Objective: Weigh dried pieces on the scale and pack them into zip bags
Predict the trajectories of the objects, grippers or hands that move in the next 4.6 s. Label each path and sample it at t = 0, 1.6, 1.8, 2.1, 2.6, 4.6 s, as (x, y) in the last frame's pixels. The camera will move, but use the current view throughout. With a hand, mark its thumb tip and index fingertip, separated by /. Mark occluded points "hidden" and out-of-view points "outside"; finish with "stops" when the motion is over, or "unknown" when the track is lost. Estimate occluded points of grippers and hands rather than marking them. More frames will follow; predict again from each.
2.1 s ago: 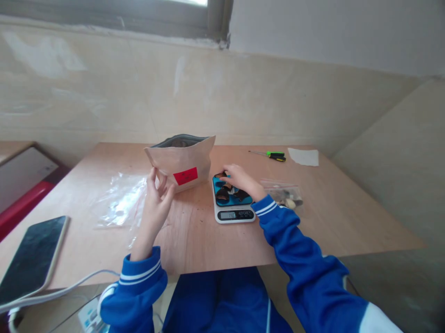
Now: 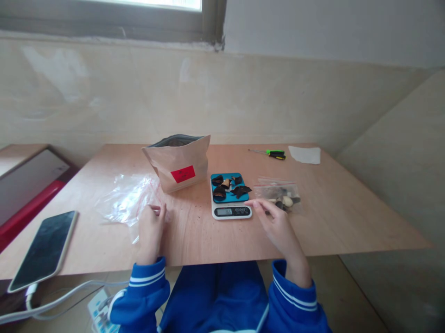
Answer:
clear zip bag with red seal: (143, 208) (140, 212) (137, 213) (134, 214) (129, 215) (142, 211)
small thin dried piece: hidden (235, 171) (219, 152) (199, 169) (183, 229) hidden
left hand: (164, 206)/(160, 211) (146, 221)/(143, 233) unknown
right hand: (254, 202)/(244, 205) (238, 170)/(238, 170) (222, 153)/(224, 152) (201, 170)/(204, 168) (186, 224)/(186, 222) (230, 175)/(225, 174)

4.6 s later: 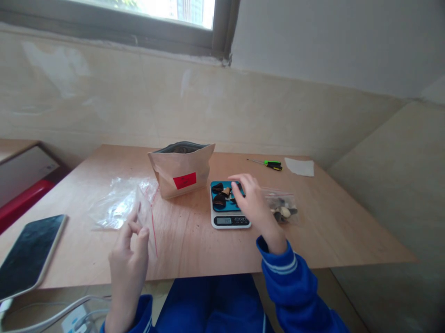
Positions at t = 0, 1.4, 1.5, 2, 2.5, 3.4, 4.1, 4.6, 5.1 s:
clear zip bag with red seal: (144, 218) (201, 209) (201, 210) (201, 209) (197, 228) (193, 227) (190, 226) (190, 216) (192, 218)
long dark dried piece: (239, 200) (239, 200) (240, 200) (232, 194) (207, 208) (205, 213) (202, 215) (206, 216) (205, 212)
left hand: (146, 227)/(140, 244) (184, 208)/(185, 212) (182, 210)/(186, 214) (187, 212)/(193, 207) (188, 211)/(192, 206) (195, 222)/(197, 227) (194, 219)/(198, 214) (196, 223)/(195, 221) (186, 215)/(183, 222)
right hand: (233, 184)/(227, 182) (245, 202)/(240, 191) (244, 203)/(239, 192) (243, 194)/(240, 193) (228, 191)/(220, 189) (205, 215)/(202, 206) (205, 211)/(201, 209) (210, 210)/(209, 208) (211, 208)/(213, 206)

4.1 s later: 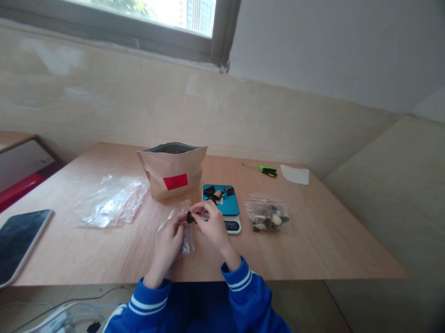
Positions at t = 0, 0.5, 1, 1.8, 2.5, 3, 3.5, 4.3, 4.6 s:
clear zip bag with red seal: (179, 228) (179, 218) (179, 220) (182, 223) (189, 221) (187, 226) (186, 225) (190, 223) (192, 220)
long dark dried piece: (190, 217) (194, 218) (192, 214) (183, 226) (189, 223) (184, 226) hidden hidden hidden
round dark dried piece: hidden hidden hidden (211, 204) (214, 192) (194, 217) hidden hidden hidden
tan dried piece: (218, 195) (218, 195) (218, 195) (213, 195) (208, 194) (192, 221) hidden hidden hidden
small dark dried piece: (229, 191) (229, 191) (229, 191) (229, 191) (229, 191) (229, 191) (229, 191) (228, 192) (222, 184)
left hand: (184, 221)/(189, 216) (184, 225)/(184, 223) (173, 216)/(170, 224) (178, 213)/(174, 220) (186, 212)/(182, 220) (179, 212)/(176, 220) (176, 211)/(170, 222) (179, 210)/(175, 219) (182, 207)/(176, 215)
right hand: (194, 214)/(191, 211) (199, 213)/(198, 211) (199, 211)/(202, 209) (209, 206)/(210, 197) (210, 190)/(206, 188) (189, 212)/(190, 209) (207, 192)/(204, 187) (225, 193)/(222, 185) (220, 190)/(217, 180)

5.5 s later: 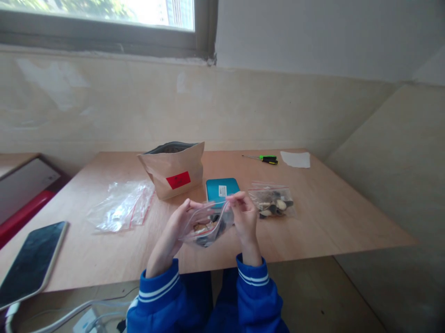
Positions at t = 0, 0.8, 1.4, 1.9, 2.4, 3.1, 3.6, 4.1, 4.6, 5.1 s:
clear zip bag with red seal: (207, 225) (209, 214) (212, 216) (212, 222) (205, 220) (200, 221) (203, 220) stops
right hand: (229, 195)/(228, 202) (242, 196)/(241, 199) (216, 203)/(210, 204) (210, 209)/(207, 213) (203, 208)/(200, 204) (202, 209)/(198, 211) (207, 209)/(203, 208) (211, 207)/(208, 213) (208, 208)/(207, 209) (214, 206)/(208, 213)

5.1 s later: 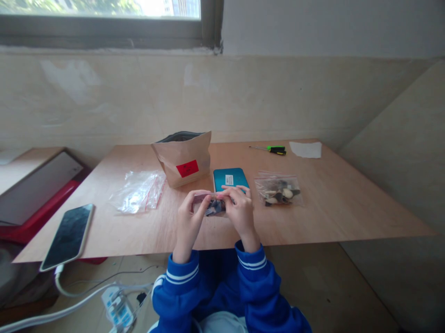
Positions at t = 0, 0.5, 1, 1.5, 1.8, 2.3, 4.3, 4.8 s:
kraft paper pouch with red label: (184, 159) (184, 159) (184, 159) (184, 159) (184, 159) (184, 159) (199, 176) (200, 177)
clear zip bag with red seal: (214, 204) (213, 205) (209, 205) (225, 209) (277, 208) (285, 202) (269, 174) (269, 174)
left hand: (209, 196)/(209, 195) (202, 195)/(202, 198) (191, 192)/(194, 199) (202, 194)/(207, 198) (228, 197)/(234, 200) (179, 184)/(186, 184) (194, 192)/(193, 184) (194, 191)/(194, 184)
right hand: (221, 192)/(216, 198) (225, 193)/(218, 199) (227, 196)/(220, 199) (247, 197)/(241, 197) (294, 189)/(292, 191) (275, 203)/(292, 194) unknown

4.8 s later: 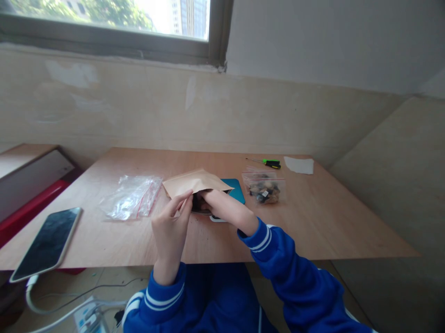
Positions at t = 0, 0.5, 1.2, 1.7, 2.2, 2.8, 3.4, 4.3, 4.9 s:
brown dried piece: hidden hidden (203, 199) (223, 178) (234, 184) stops
left hand: (190, 201)/(191, 193) (191, 202)/(193, 194) (191, 193)/(192, 188) (186, 188)/(188, 184) (186, 190)/(186, 185) (185, 190)/(185, 186) (189, 195)/(189, 190) (191, 194)/(191, 189) (185, 184)/(186, 181)
right hand: (200, 201)/(186, 195) (201, 207)/(192, 208) (208, 201)/(199, 197) (228, 185)/(225, 177) (227, 183)/(227, 180) (236, 179)/(231, 175) (198, 202)/(193, 201) (203, 197)/(188, 200) (240, 178)/(233, 169)

